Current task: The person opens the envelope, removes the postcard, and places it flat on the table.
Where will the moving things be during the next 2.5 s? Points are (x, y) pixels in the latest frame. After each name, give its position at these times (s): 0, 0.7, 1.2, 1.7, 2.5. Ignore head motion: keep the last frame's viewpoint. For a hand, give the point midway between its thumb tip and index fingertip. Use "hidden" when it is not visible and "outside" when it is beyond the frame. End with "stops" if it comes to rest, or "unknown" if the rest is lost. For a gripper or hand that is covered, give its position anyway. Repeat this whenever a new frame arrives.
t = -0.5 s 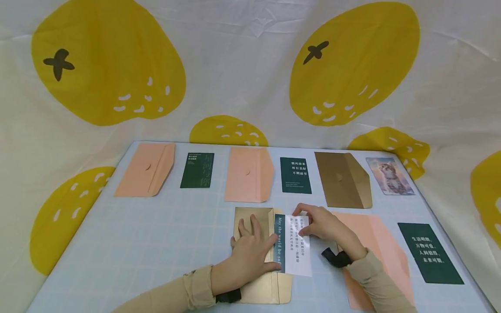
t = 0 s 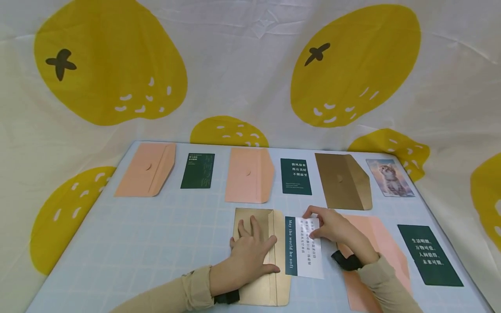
light gold envelope: (263, 256) (260, 258) (260, 258) (253, 259) (247, 259)
left hand: (275, 258) (272, 260) (280, 262) (272, 263) (266, 263)
right hand: (305, 230) (315, 231) (303, 255) (297, 260) unknown

